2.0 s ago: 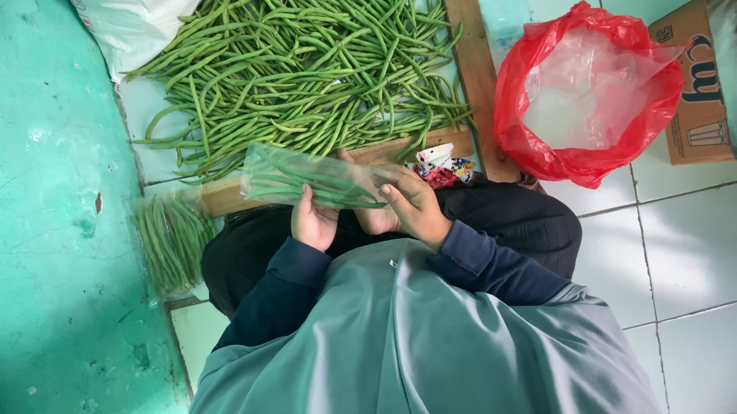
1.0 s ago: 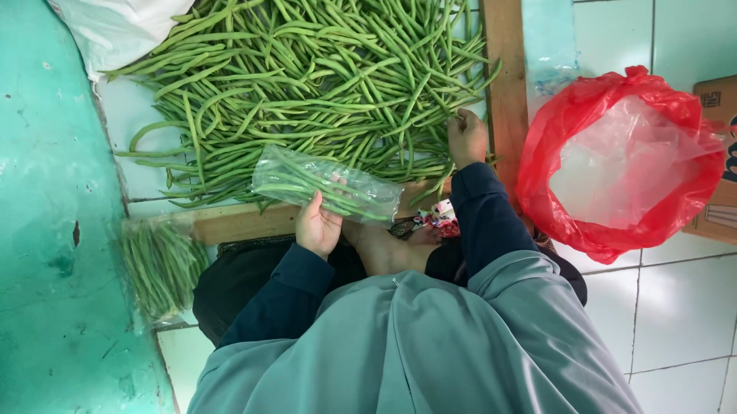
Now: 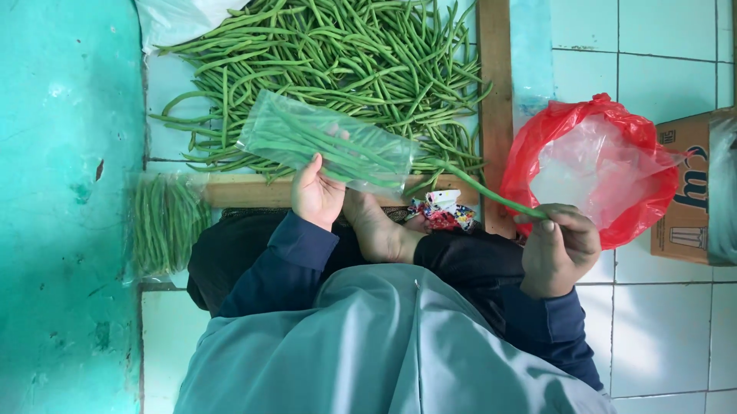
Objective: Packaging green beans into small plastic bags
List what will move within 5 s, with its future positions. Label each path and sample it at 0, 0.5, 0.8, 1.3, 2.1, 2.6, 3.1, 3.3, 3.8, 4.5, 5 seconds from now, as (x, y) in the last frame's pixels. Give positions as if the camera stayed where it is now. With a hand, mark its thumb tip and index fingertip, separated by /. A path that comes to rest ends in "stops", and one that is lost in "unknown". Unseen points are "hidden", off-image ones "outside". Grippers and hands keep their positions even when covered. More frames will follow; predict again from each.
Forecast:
clear plastic bag of green beans: (327, 145) (299, 168) (319, 188) (337, 214) (335, 218) (319, 187) (315, 186) (312, 189) (305, 201) (309, 221) (292, 165)
long green bean: (489, 193) (447, 211) (387, 213) hidden hidden hidden hidden hidden hidden hidden hidden
long green bean: hidden hidden hidden hidden hidden hidden hidden hidden hidden (407, 141) (472, 183)
left hand: (318, 150)/(319, 128) (290, 178)/(288, 153) (313, 197)/(308, 177) (339, 216)/(339, 201) (316, 211)/(335, 202) (297, 183)/(315, 174) (294, 184)/(312, 174) (292, 189)/(307, 178) (288, 199)/(301, 187) (288, 217)/(303, 205) (259, 169)/(282, 154)
right hand: (546, 221)/(553, 216) (502, 244)/(509, 241) (435, 237)/(446, 236) (414, 236)/(417, 243) (387, 248)/(386, 244) (440, 173)/(438, 170) (393, 137)/(387, 126) (406, 145)/(404, 144) (420, 150)/(420, 144) (418, 141)/(416, 140) (558, 221)/(563, 218)

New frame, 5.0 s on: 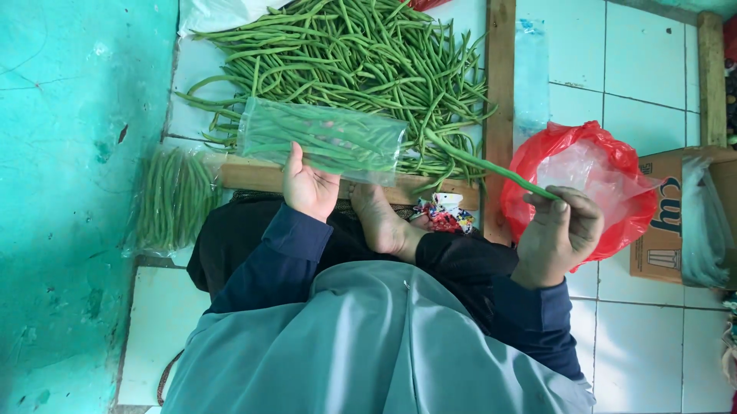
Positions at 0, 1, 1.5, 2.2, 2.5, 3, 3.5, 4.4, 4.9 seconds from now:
clear plastic bag of green beans: (322, 140) (358, 175) (365, 182) (375, 193) (369, 189) (388, 185) (407, 181) (415, 196) (424, 198)
long green bean: (491, 167) (422, 189) hidden hidden hidden hidden hidden hidden hidden
left hand: (293, 139)/(314, 129) (335, 170)/(354, 160) (349, 179)/(364, 169) (360, 192)/(373, 188) (350, 187)/(365, 180) (384, 206)/(399, 211) (389, 192)/(394, 158) (405, 192)/(409, 180) (415, 183)/(414, 184)
right hand: (567, 201)/(571, 200) (452, 222)/(461, 223) (437, 219)/(435, 223) (427, 214)/(429, 215) (461, 213)/(463, 190) (416, 183)/(421, 185) (432, 178)/(434, 178) (436, 187)/(446, 186) (442, 204)/(454, 202)

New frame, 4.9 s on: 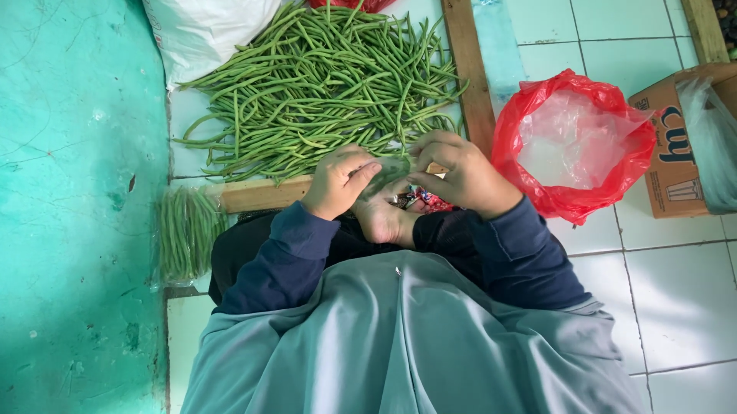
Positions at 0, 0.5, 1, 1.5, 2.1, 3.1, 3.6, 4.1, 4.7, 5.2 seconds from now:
clear plastic bag of green beans: (389, 175) (384, 184) (389, 187) (390, 193) (388, 195) (362, 193) (371, 199) (380, 194) (383, 190) (389, 198)
left hand: (378, 162)/(377, 164) (372, 171)/(375, 177) (388, 208)/(384, 180) (392, 202)/(369, 162) (392, 213)/(390, 200) (373, 201)/(369, 191) (384, 206)/(379, 203) (389, 204)/(380, 187) (389, 197)/(388, 194) (383, 210)/(376, 182)
right hand: (408, 177)/(418, 172) (377, 211)/(377, 193) (384, 203)/(385, 193) (403, 174)/(407, 165) (402, 154)/(402, 141) (379, 220)/(386, 180) (378, 209)/(389, 187) (393, 200)/(393, 198) (399, 202)/(401, 196) (403, 192)/(409, 183)

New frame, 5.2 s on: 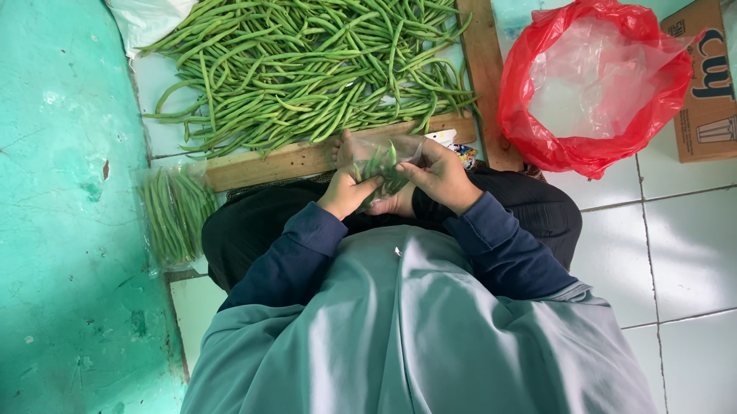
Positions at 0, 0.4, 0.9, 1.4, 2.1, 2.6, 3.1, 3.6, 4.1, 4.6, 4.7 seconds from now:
clear plastic bag of green beans: (382, 168) (390, 170) (387, 150) (386, 136) (387, 108) (396, 98) (418, 93) (391, 78) (403, 96) (414, 117) (412, 131)
left hand: (378, 180)/(367, 149) (385, 159)/(390, 146) (382, 133)/(402, 132) (390, 174)/(390, 141) (375, 160)/(383, 143) (378, 151)/(378, 147) (412, 141)/(411, 125) (405, 118)/(398, 105) (407, 129)/(405, 121) (412, 120)/(415, 107) (412, 123)/(416, 110)
right hand: (395, 162)/(402, 152) (398, 158)/(401, 156) (402, 139)/(401, 136) (401, 115)/(402, 118) (410, 61)/(415, 72) (423, 53)/(427, 61) (449, 39)/(455, 49) (420, 130)/(420, 117) (414, 124)/(420, 118) (430, 124)/(434, 120) (420, 129)/(428, 115)

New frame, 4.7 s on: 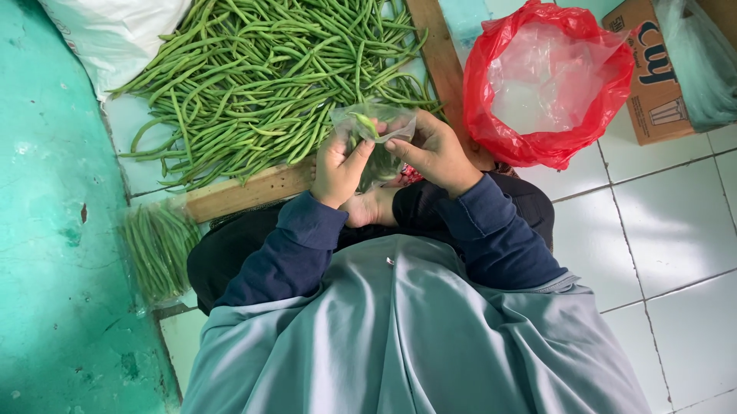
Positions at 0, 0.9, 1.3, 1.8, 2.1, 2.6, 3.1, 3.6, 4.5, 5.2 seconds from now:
clear plastic bag of green beans: (374, 144) (361, 169) (361, 172) (362, 178) (365, 177) (365, 181) (373, 186) (383, 191) (381, 175) (382, 170)
left hand: (373, 137)/(375, 124) (341, 156)/(353, 139) (352, 169)/(358, 164) (350, 170)/(358, 163) (359, 175)/(359, 166) (360, 172)/(360, 168) (352, 174)/(362, 165) (378, 186)/(380, 177) (358, 150)/(369, 155) (377, 196)/(378, 190)
right hand: (381, 142)/(387, 128) (369, 155)/(373, 154) (370, 162)/(375, 161) (366, 170)/(369, 168) (363, 171)/(368, 169) (366, 170)/(367, 166) (385, 177)/(385, 176) (390, 169)/(391, 171) (384, 149)/(387, 151) (392, 135)/(395, 137)

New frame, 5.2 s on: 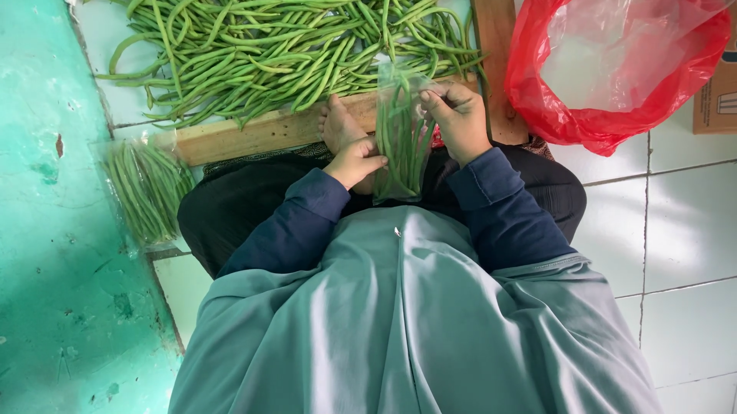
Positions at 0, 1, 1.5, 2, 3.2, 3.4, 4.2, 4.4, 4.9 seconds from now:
clear plastic bag of green beans: (402, 132) (379, 91) (383, 102) (384, 91) (373, 94) (366, 92) (383, 97) (378, 94) (377, 100)
left hand: (392, 159)/(393, 152) (380, 129)/(378, 113) (388, 126)/(387, 114) (378, 136)/(365, 105) (387, 154)/(370, 110) (385, 156)/(380, 129) (384, 155)/(378, 147) (392, 159)/(388, 136) (391, 158)/(379, 130)
right hand: (421, 92)/(424, 96) (397, 163)/(391, 140) (396, 157)/(389, 146) (397, 151)/(393, 138) (389, 161)/(386, 146) (394, 159)/(386, 142) (396, 165)/(387, 149) (392, 160)/(386, 144) (390, 152)/(394, 140)

